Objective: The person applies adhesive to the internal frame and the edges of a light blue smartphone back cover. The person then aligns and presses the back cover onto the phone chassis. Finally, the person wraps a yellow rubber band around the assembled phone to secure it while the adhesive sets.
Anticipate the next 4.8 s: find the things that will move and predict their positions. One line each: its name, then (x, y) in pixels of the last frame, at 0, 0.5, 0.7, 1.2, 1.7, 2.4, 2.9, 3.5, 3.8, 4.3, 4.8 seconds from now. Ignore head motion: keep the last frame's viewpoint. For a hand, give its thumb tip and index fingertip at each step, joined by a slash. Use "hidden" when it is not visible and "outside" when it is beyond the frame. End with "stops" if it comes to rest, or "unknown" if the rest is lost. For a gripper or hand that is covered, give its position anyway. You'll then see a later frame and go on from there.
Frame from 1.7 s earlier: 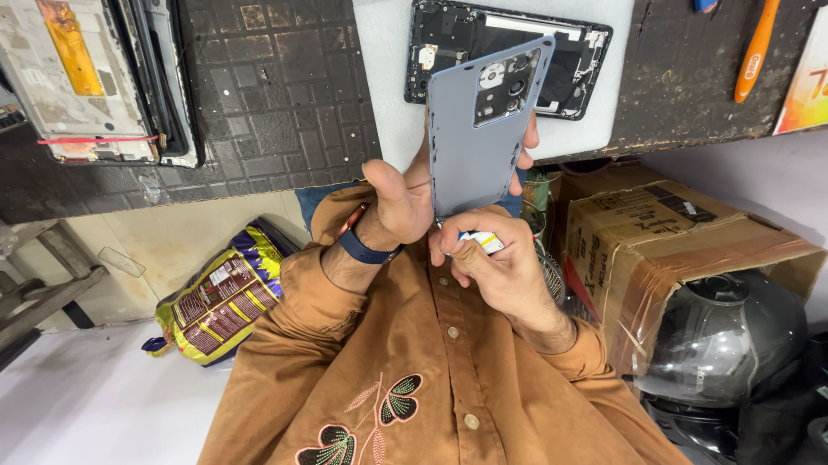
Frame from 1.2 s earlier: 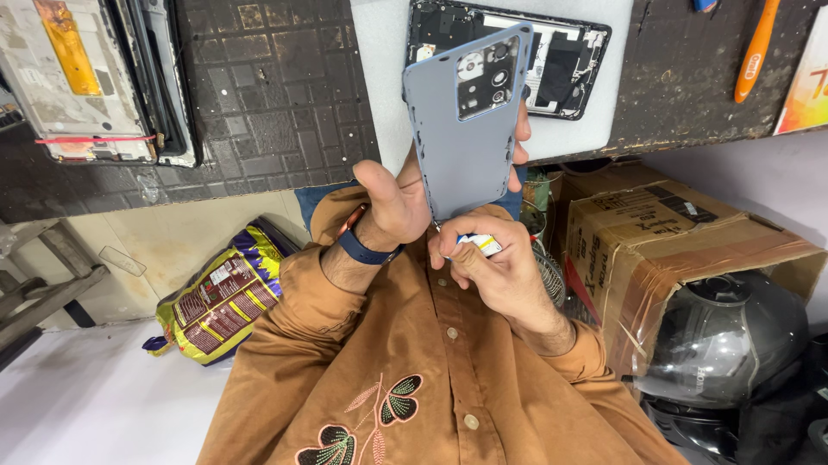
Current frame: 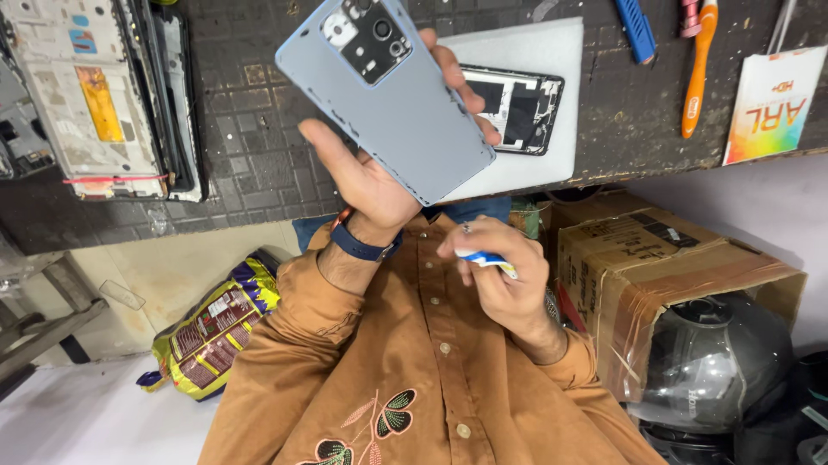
light blue phone back cover: (392, 103) (368, 102) (361, 109) (369, 122) (374, 124) (377, 127) (377, 129) (382, 132) (390, 138) (413, 158) (421, 155)
blue and white adhesive tube: (484, 258) (468, 230) (461, 228) (471, 227) (473, 225) (486, 214) (504, 204) (521, 192) stops
left hand: (293, 130)/(433, 46) (290, 179)/(390, 54) (292, 198)/(383, 66) (313, 218)/(391, 82) (319, 220)/(395, 89) (316, 220)/(408, 94) (316, 221)/(411, 97) (342, 210)/(430, 105) (374, 217)/(448, 109) (411, 245)/(472, 125) (427, 246)/(472, 123)
right hand: (470, 244)/(461, 236) (462, 209)/(449, 202) (466, 216)/(444, 206) (464, 217)/(449, 216) (460, 208)/(451, 214) (469, 195)/(463, 202) (490, 185)/(477, 189) (496, 171)/(494, 178) (497, 175)/(497, 178) stops

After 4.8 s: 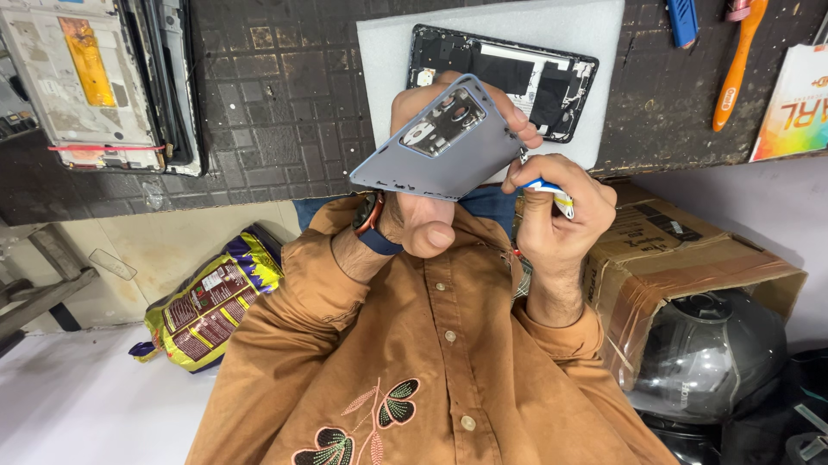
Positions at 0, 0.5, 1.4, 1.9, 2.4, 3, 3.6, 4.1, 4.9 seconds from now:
light blue phone back cover: (440, 143) (447, 154) (461, 171) (477, 175) (490, 187) (501, 194) (505, 195) (502, 196) (508, 193)
blue and white adhesive tube: (546, 187) (548, 190) (552, 196) (556, 201) (564, 207) (571, 214) (578, 217) (582, 222) (592, 224)
left hand: (443, 243)/(496, 111) (450, 251)/(478, 115) (451, 259)/(495, 122) (472, 260)/(515, 134) (486, 262)/(522, 146) (494, 266)/(530, 149) (495, 268)/(532, 151) stops
right hand: (522, 167)/(519, 173) (526, 169)/(520, 176) (528, 168)/(523, 176) (531, 171)/(527, 180) (539, 175)/(534, 185) (546, 179)/(539, 189) (551, 184)/(543, 193) (551, 195)/(547, 194) (560, 199)/(555, 194)

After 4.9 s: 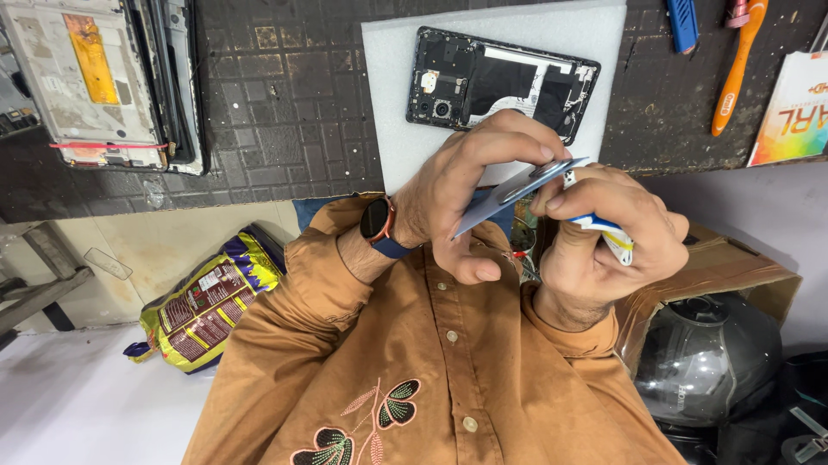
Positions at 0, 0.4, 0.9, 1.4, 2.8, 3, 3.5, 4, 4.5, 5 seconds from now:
light blue phone back cover: (514, 194) (511, 194) (511, 188) (519, 192) (519, 191) (518, 190) (521, 183) (522, 182) stops
blue and white adhesive tube: (599, 226) (600, 225) (601, 220) (606, 228) (606, 248) (591, 252) (579, 254) (559, 260) (532, 268) (526, 272)
left hand: (499, 275)/(542, 152) (500, 273)/(540, 149) (499, 273)/(537, 147) (508, 277)/(541, 148) (511, 275)/(543, 150) (515, 274)/(543, 148) (516, 272)/(540, 144) (523, 250)/(545, 143) (504, 233)/(536, 136) (496, 247)/(535, 137)
right hand: (568, 200)/(562, 195) (566, 199)/(562, 195) (566, 196)/(563, 190) (574, 201)/(568, 192) (560, 204)/(562, 211) (555, 210)/(546, 218) (540, 205)/(529, 222) (525, 218)/(514, 233) (503, 235)/(489, 241) (498, 238)/(478, 245)

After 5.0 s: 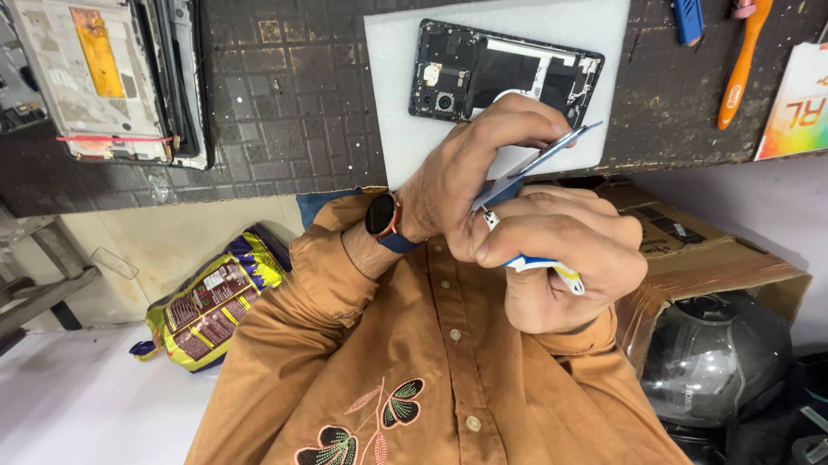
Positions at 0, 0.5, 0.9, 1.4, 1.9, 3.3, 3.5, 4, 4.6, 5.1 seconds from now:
light blue phone back cover: (530, 167) (534, 156) (530, 153) (477, 107) (484, 98) (535, 101) (537, 104) (541, 109) (560, 101) (560, 101)
blue and white adhesive tube: (538, 264) (529, 257) (531, 253) (602, 271) (505, 231) (509, 196) (511, 200) (519, 200) (549, 181) (554, 177)
left hand: (506, 240)/(547, 126) (536, 225)/(546, 123) (529, 227)/(541, 124) (402, 208)/(529, 59) (409, 88)/(531, 60) (431, 156)/(562, 91) (436, 162)/(569, 96) (444, 176)/(575, 100) (466, 177)/(551, 83) (469, 183)/(549, 85)
right hand: (509, 229)/(489, 236) (498, 231)/(488, 234) (496, 232)/(485, 238) (555, 250)/(541, 251) (492, 225)/(483, 207) (510, 184)/(490, 170) (510, 185)/(494, 180) (513, 180)/(499, 171) (541, 161)/(523, 153) (538, 151)/(526, 146)

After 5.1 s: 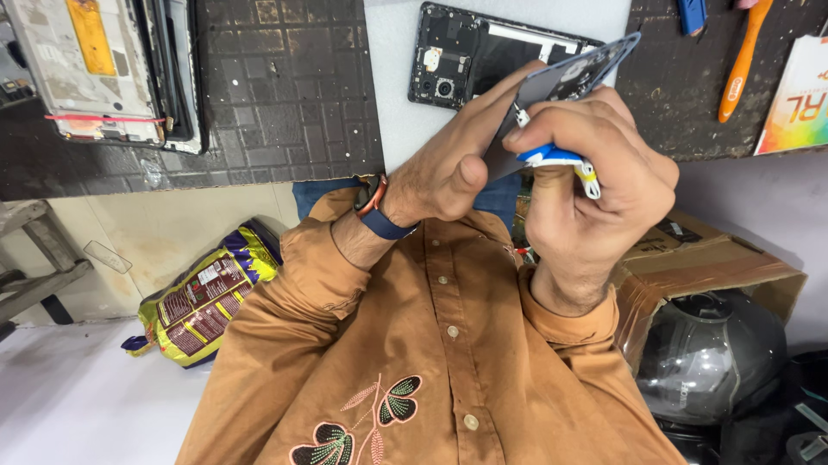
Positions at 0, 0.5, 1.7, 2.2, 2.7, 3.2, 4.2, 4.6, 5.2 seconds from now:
light blue phone back cover: (559, 88) (557, 89) (515, 91) (474, 85) (492, 93) (509, 130) (498, 74) (497, 70) (501, 66)
blue and white adhesive tube: (556, 156) (553, 159) (733, 74) (703, 73) (688, 47) stops
left hand: (467, 170)/(548, 75) (473, 181)/(550, 84) (425, 105)/(554, 68) (404, 74)/(528, 50) (414, 77)/(541, 70) (426, 105)/(538, 80) (385, 99)/(383, 0) (390, 95)/(398, 7) (407, 92)/(409, 21)
right hand: (538, 136)/(526, 131) (536, 132)/(526, 130) (733, 80)/(771, 36) (673, 78)/(741, 42) (650, 153)/(609, 146) (598, 199)/(482, 177) (519, 131)/(553, 44) (527, 132)/(552, 32) (521, 130)/(544, 31)

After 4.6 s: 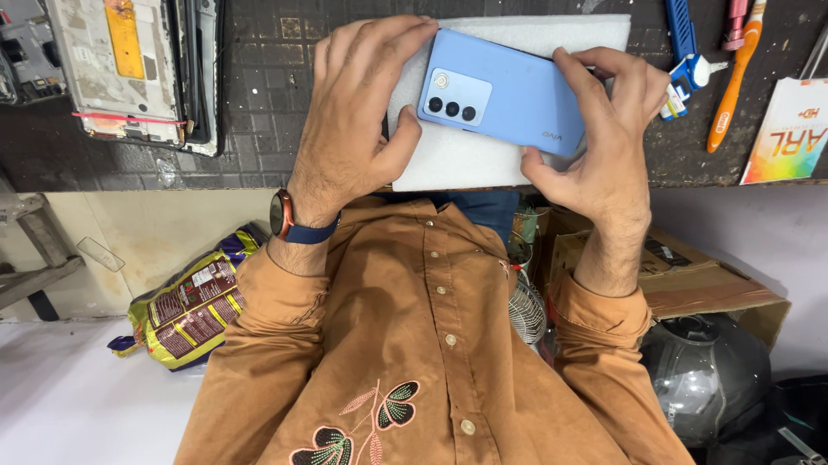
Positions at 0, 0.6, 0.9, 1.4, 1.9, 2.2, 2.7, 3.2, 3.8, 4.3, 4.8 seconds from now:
light blue phone back cover: (507, 94) (510, 91) (509, 89) (508, 89) (507, 87) (505, 119) (499, 147) (516, 147) (516, 146) (509, 159) (508, 193)
black phone chassis: hidden hidden hidden hidden hidden (516, 94) (512, 139) (532, 138) (531, 138) (518, 155) (517, 181)
left hand: (405, 112)/(420, 33) (421, 111)/(429, 46) (418, 110)/(429, 42) (430, 111)/(432, 43) (455, 84)/(443, 6) (462, 109)/(448, 78) (479, 151)/(476, 125) (484, 141)/(480, 120) (482, 150)/(479, 116) (463, 153)/(459, 128) (472, 200)/(459, 137)
right hand: (531, 153)/(559, 63) (526, 151)/(552, 61) (517, 152)/(552, 63) (517, 151)/(549, 54) (514, 150)/(551, 50) (516, 161)/(567, 101) (534, 152)/(550, 142) (565, 160)/(572, 135) (572, 162)/(566, 145) (552, 168)/(571, 156) (566, 209)/(592, 190)

